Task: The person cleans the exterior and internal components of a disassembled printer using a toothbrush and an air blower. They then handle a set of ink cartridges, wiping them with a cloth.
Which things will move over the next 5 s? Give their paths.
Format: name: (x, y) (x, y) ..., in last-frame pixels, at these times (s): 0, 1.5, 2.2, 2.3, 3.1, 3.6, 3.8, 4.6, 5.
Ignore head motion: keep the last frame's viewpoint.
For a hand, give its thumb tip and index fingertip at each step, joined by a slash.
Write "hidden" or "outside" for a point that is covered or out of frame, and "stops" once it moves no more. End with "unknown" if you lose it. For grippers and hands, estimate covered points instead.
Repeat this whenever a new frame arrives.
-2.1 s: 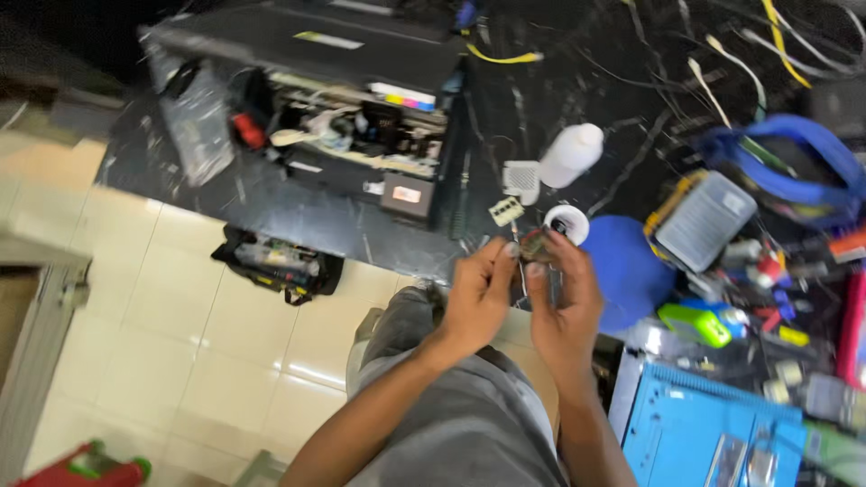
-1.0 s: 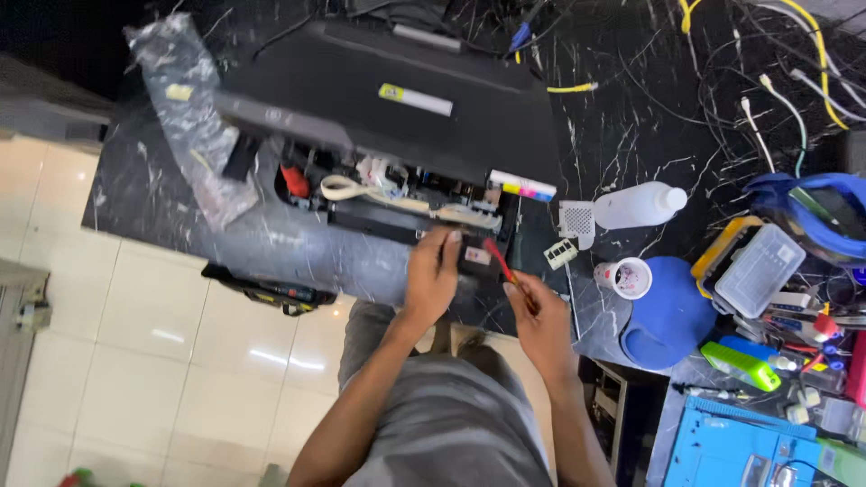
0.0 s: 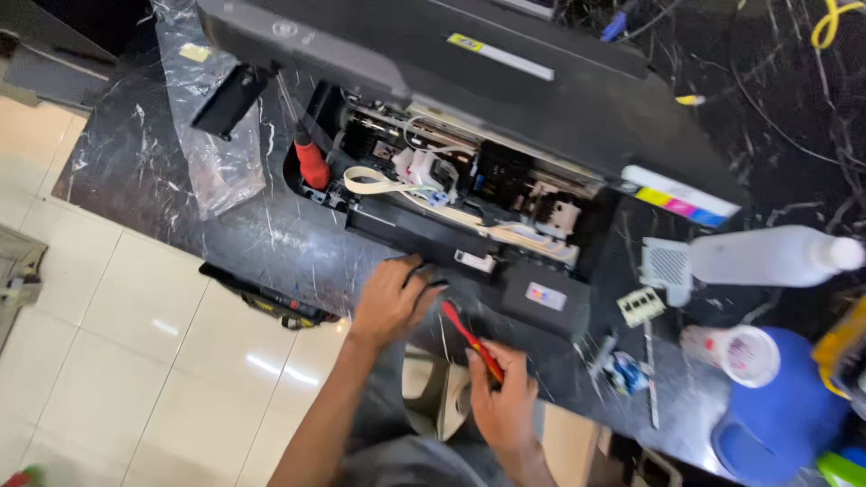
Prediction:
red toothbrush: (474, 344) (410, 259) (385, 249) (386, 248) (448, 291) (462, 304) (409, 270) (456, 298) (392, 264)
left hand: (441, 289)/(433, 271) (335, 221)/(343, 223) (339, 225)/(346, 220) (340, 226)/(345, 223) stops
right hand: (473, 360)/(488, 346) (422, 277)/(422, 271) (395, 269)/(402, 270) (392, 272)/(399, 273) (448, 312)/(453, 313) (461, 322)/(466, 323) (411, 291)/(414, 293) (454, 315)/(456, 317) (394, 284)/(400, 286)

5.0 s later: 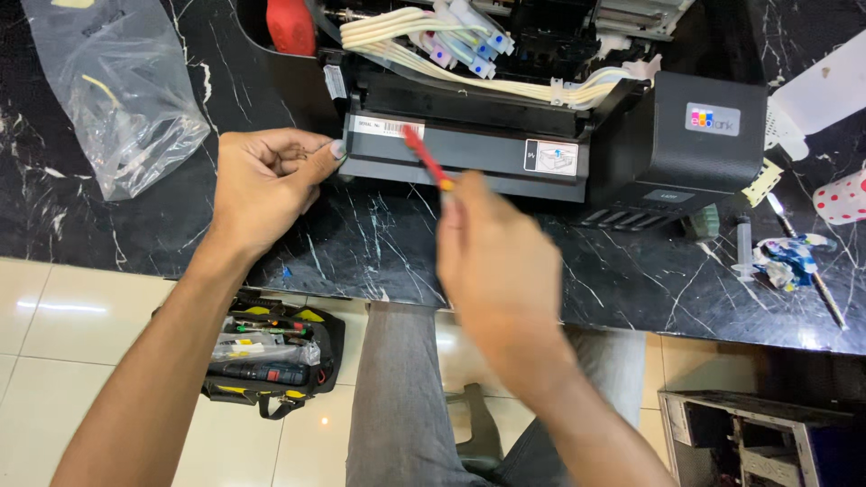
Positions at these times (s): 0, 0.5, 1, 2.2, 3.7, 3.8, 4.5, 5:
red toothbrush: (441, 179) (451, 179) (437, 173) (514, 146) (524, 156) (427, 144) stops
right hand: (452, 208)/(460, 212) (460, 208)/(472, 211) (444, 201)/(455, 205) (521, 167)/(523, 174) (529, 179)/(532, 190) (447, 171)/(454, 179) (442, 171)/(446, 177) (437, 171)/(444, 179)

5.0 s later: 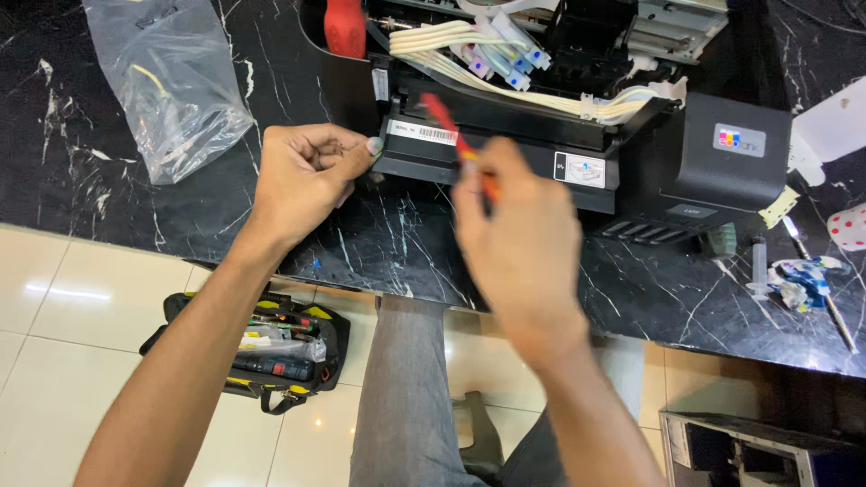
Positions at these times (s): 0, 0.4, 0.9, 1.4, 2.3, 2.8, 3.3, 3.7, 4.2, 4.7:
red toothbrush: (463, 147) (459, 144) (488, 155) (547, 159) (583, 165) (457, 142) (523, 158) (538, 164) (518, 157) (565, 169)
right hand: (470, 173)/(475, 181) (464, 172)/(470, 175) (492, 179)/(495, 187) (549, 189)/(557, 190) (588, 189)/(589, 192) (465, 171)/(473, 168) (531, 187)/(523, 190) (541, 191)/(538, 199) (524, 187)/(521, 192) (572, 194)/(571, 198)

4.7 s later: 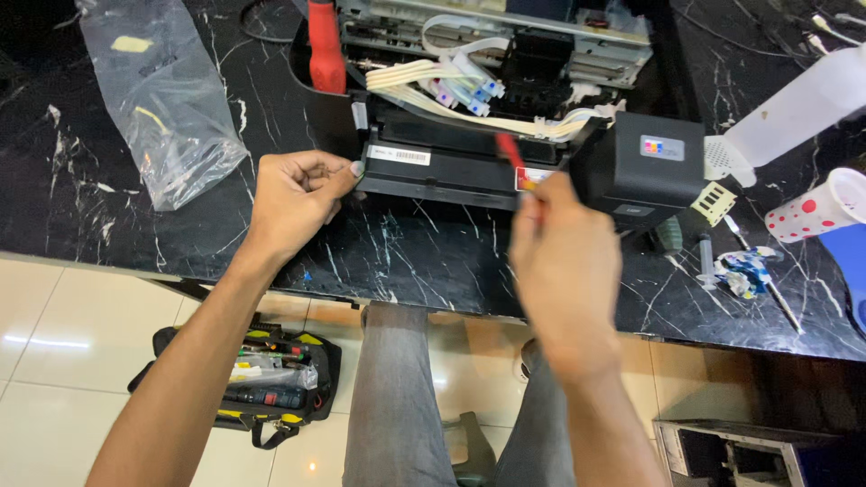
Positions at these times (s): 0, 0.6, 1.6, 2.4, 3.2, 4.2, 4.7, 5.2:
red toothbrush: (524, 181) (499, 182) (547, 193) (516, 201) (526, 186) (561, 258) (663, 302) (650, 289)
bunch of ink cartridges on white tubes: (464, 85) (464, 85) (475, 81) (395, 208) (380, 209) (380, 209) (380, 209) hidden
left hand: (357, 171)/(359, 171) (334, 160)/(339, 162) (449, 32)/(452, 54) (370, 170)/(376, 172) (333, 190)/(365, 154) (507, 236)/(512, 218) (631, 350)/(677, 347) (787, 442)/(856, 474)
right hand: (531, 202)/(532, 207) (513, 206)/(511, 208) (564, 213)/(561, 216) (527, 221)/(520, 223) (539, 208)/(536, 206) (582, 284)/(579, 272) (715, 326)/(733, 310) (824, 464)/(841, 457)

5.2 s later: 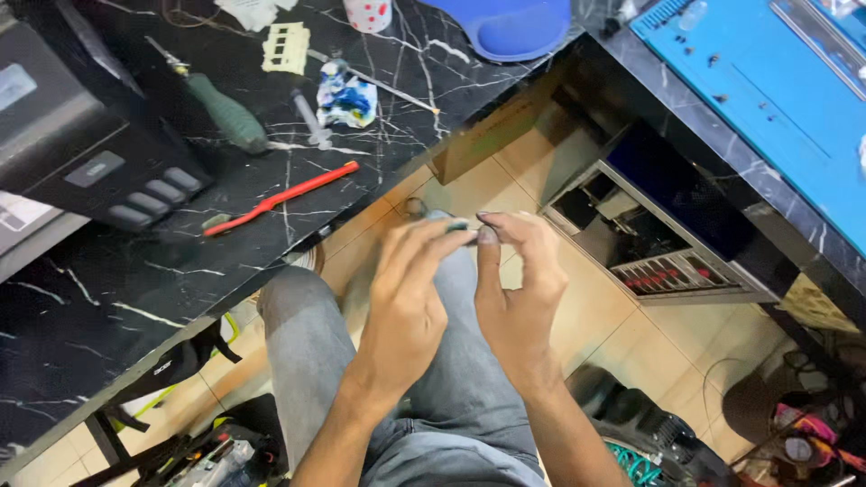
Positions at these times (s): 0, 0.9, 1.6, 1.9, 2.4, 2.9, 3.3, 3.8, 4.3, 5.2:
orange air blow gun with teal coiled hose: hidden outside outside outside outside outside outside outside outside (416, 448)
left hand: (423, 253)/(477, 235) (539, 291)/(548, 278) outside outside (653, 481)/(707, 467) (648, 469)/(695, 465) (654, 476)/(695, 474) outside/(698, 468) (606, 464)/(621, 429) (327, 331)/(359, 315)
right hand: (489, 229)/(485, 217) (549, 296)/(565, 274) outside outside outside outside outside outside outside (400, 431)/(388, 352)

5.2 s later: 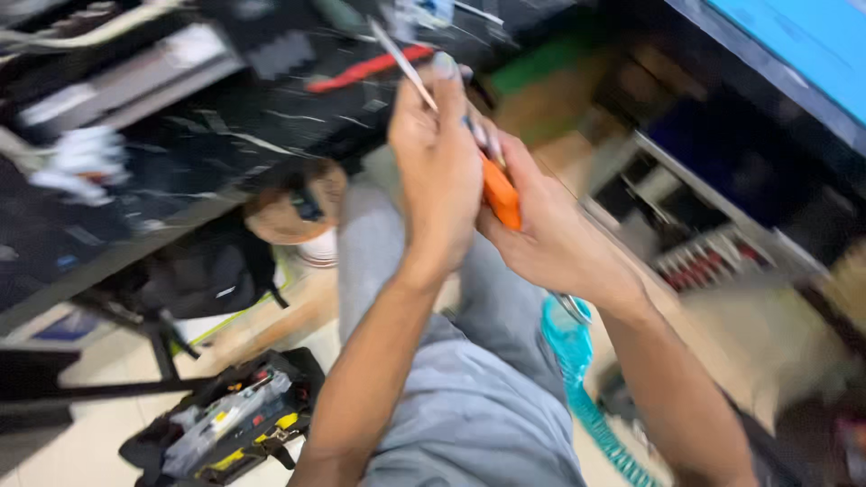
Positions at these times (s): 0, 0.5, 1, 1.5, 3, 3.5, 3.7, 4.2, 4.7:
orange air blow gun with teal coiled hose: (495, 187) outside outside outside outside outside outside outside outside
left hand: (446, 71)/(464, 81) outside outside outside (111, 132)/(96, 52) (132, 117)/(61, 77) (155, 111)/(54, 69) (165, 114)/(64, 73) (143, 106)/(63, 72)
right hand: (476, 205)/(473, 143) outside outside outside outside outside outside outside outside

